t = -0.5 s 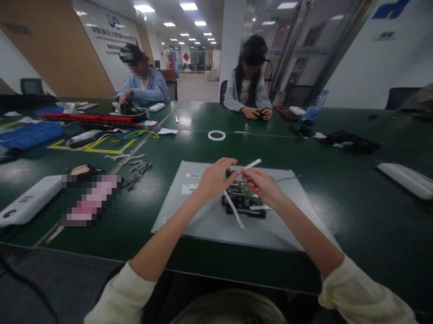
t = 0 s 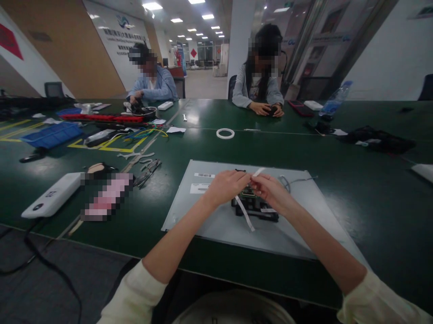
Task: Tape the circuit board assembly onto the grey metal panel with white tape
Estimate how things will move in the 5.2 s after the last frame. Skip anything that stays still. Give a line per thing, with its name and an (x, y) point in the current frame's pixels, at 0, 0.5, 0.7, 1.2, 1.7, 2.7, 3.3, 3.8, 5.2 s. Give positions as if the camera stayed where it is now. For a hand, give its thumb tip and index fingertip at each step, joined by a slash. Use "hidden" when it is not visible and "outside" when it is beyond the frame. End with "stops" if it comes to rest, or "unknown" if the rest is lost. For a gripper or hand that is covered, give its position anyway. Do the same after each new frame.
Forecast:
grey metal panel: (252, 203) (252, 203) (252, 203) (252, 203) (252, 203) (252, 203) (252, 203) (252, 203) (336, 191)
white tape strip: (256, 174) (237, 177) (243, 178) (239, 179) (240, 175) (238, 178) (238, 179) (234, 180) hidden
left hand: (246, 183)/(249, 179) (242, 177)/(243, 181) (242, 178)/(242, 182) (229, 174)/(228, 182) (234, 173)/(235, 181) (233, 178)/(230, 181) (231, 179)/(227, 178) (223, 179)/(221, 178) (222, 173)/(220, 179)
right hand: (249, 177)/(250, 182) (253, 177)/(256, 163) (251, 179)/(249, 174) (247, 177)/(247, 178) (244, 175)/(246, 177) (241, 178)/(246, 179) (244, 178)/(248, 179) (249, 180)/(248, 174) (280, 170)/(285, 163)

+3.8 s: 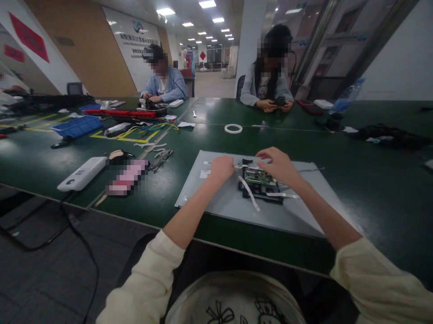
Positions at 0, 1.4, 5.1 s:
grey metal panel: (258, 189) (342, 179) (391, 188)
circuit board assembly: (260, 181) (260, 181) (354, 164)
right hand: (257, 165)/(255, 161) (287, 160)/(291, 154) (347, 170)/(362, 169)

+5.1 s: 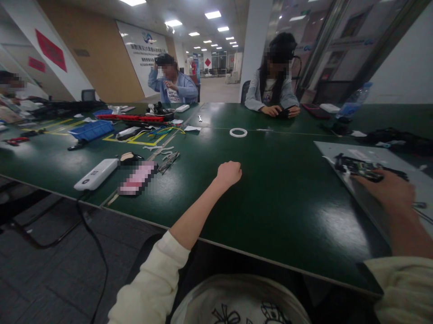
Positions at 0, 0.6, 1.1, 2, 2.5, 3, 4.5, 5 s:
circuit board assembly: (362, 168) (317, 157) (251, 174) stops
white tape strip: hidden hidden (354, 172) hidden hidden (316, 156) (240, 171) (241, 171)
left hand: (241, 171)/(237, 174) (241, 169)/(237, 173) (242, 160)/(242, 160) (256, 177)/(256, 169) stops
right hand: (355, 174)/(371, 174) (323, 162)/(327, 158) (265, 191)/(257, 179) unknown

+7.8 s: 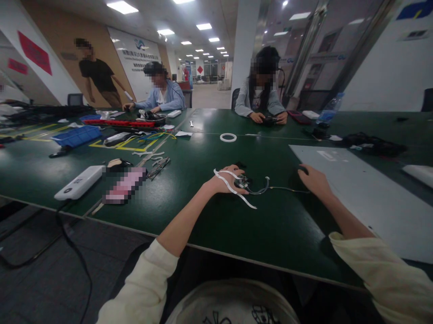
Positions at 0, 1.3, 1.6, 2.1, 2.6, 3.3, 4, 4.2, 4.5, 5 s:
grey metal panel: (353, 191) (327, 185) (325, 185) (300, 182) (286, 186) (266, 191) (251, 192) (250, 192) stops
circuit board assembly: (239, 180) (234, 175) (232, 167) (235, 155) (240, 141) (251, 173) (247, 182) stops
white tape strip: (246, 201) (240, 196) (237, 188) (242, 173) (256, 156) (263, 187) (259, 197) stops
white tape strip: (225, 182) (216, 176) (207, 168) (205, 157) (209, 140) (229, 168) (229, 179) stops
white tape strip: (229, 173) (220, 166) (212, 158) (209, 144) (212, 124) (233, 158) (230, 168) stops
left hand: (248, 194)/(246, 173) (233, 172)/(235, 169) (227, 161)/(230, 158) (228, 147)/(231, 143) (232, 129)/(233, 126) (247, 165)/(245, 163) (242, 175)/(239, 173) stops
right hand: (299, 170)/(300, 166) (279, 175)/(274, 172) (281, 173)/(275, 167) (260, 184)/(250, 179) (248, 206)/(239, 197) (244, 231)/(232, 216) (242, 243)/(228, 231) (242, 241)/(228, 229) (269, 182)/(264, 176) (294, 179)/(289, 175)

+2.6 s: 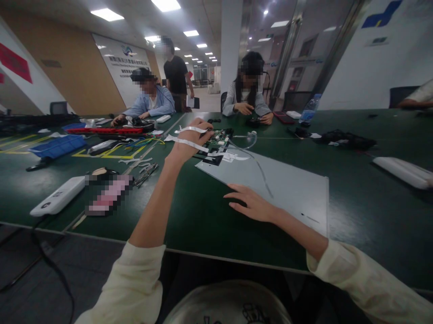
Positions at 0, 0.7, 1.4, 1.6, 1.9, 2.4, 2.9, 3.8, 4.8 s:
grey metal panel: (267, 184) (250, 191) (236, 193) (235, 192) (234, 193) (234, 193) (234, 191) (232, 190) (229, 190)
circuit board assembly: (216, 144) (232, 174) (231, 183) (231, 183) (231, 184) (230, 183) (229, 182) (229, 183) (232, 186)
white tape strip: (234, 157) (247, 186) (244, 197) (244, 197) (244, 197) (244, 196) (244, 196) (246, 196) (250, 197)
white tape strip: (191, 144) (215, 170) (216, 181) (216, 182) (215, 182) (214, 182) (205, 178) (210, 182) (214, 184)
white tape strip: (193, 129) (219, 160) (216, 170) (217, 172) (216, 172) (216, 173) (208, 170) (210, 174) (214, 171)
left hand: (212, 133)/(214, 130) (232, 166)/(231, 165) (228, 177)/(226, 175) (228, 177)/(225, 175) (228, 177)/(225, 175) (227, 177)/(225, 175) (220, 172)/(220, 165) (221, 179)/(223, 171) (226, 175)/(225, 167)
right hand: (232, 206)/(225, 198) (228, 231)/(217, 218) (225, 244)/(212, 233) (225, 241)/(212, 231) (252, 182)/(248, 176) (277, 177)/(273, 173) (271, 181)/(274, 172) (272, 176)/(270, 169) (259, 172)/(254, 165)

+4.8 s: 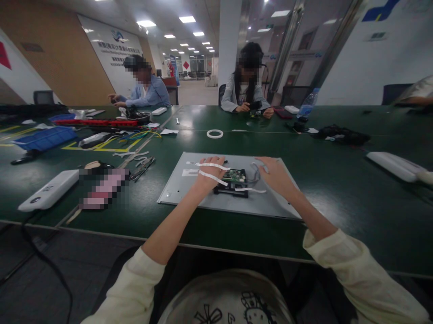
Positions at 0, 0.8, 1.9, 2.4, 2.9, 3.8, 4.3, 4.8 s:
white tape strip: (250, 190) (260, 192) stops
white tape strip: (213, 177) (210, 176) (201, 165) (197, 165) (193, 166) stops
white tape strip: (214, 165) (228, 158) (232, 167) (223, 175) (219, 182) stops
left hand: (226, 168)/(225, 160) (221, 164)/(222, 158) (225, 162)/(219, 169) (221, 165)/(214, 170) (221, 172)/(213, 177) (221, 176)/(217, 179) stops
right hand: (259, 166)/(254, 159) (243, 164)/(245, 171) (245, 167)/(250, 178) (230, 183)/(236, 193) (229, 195)/(224, 185) (231, 194)/(223, 195) (229, 199)/(221, 200) (228, 201)/(222, 203)

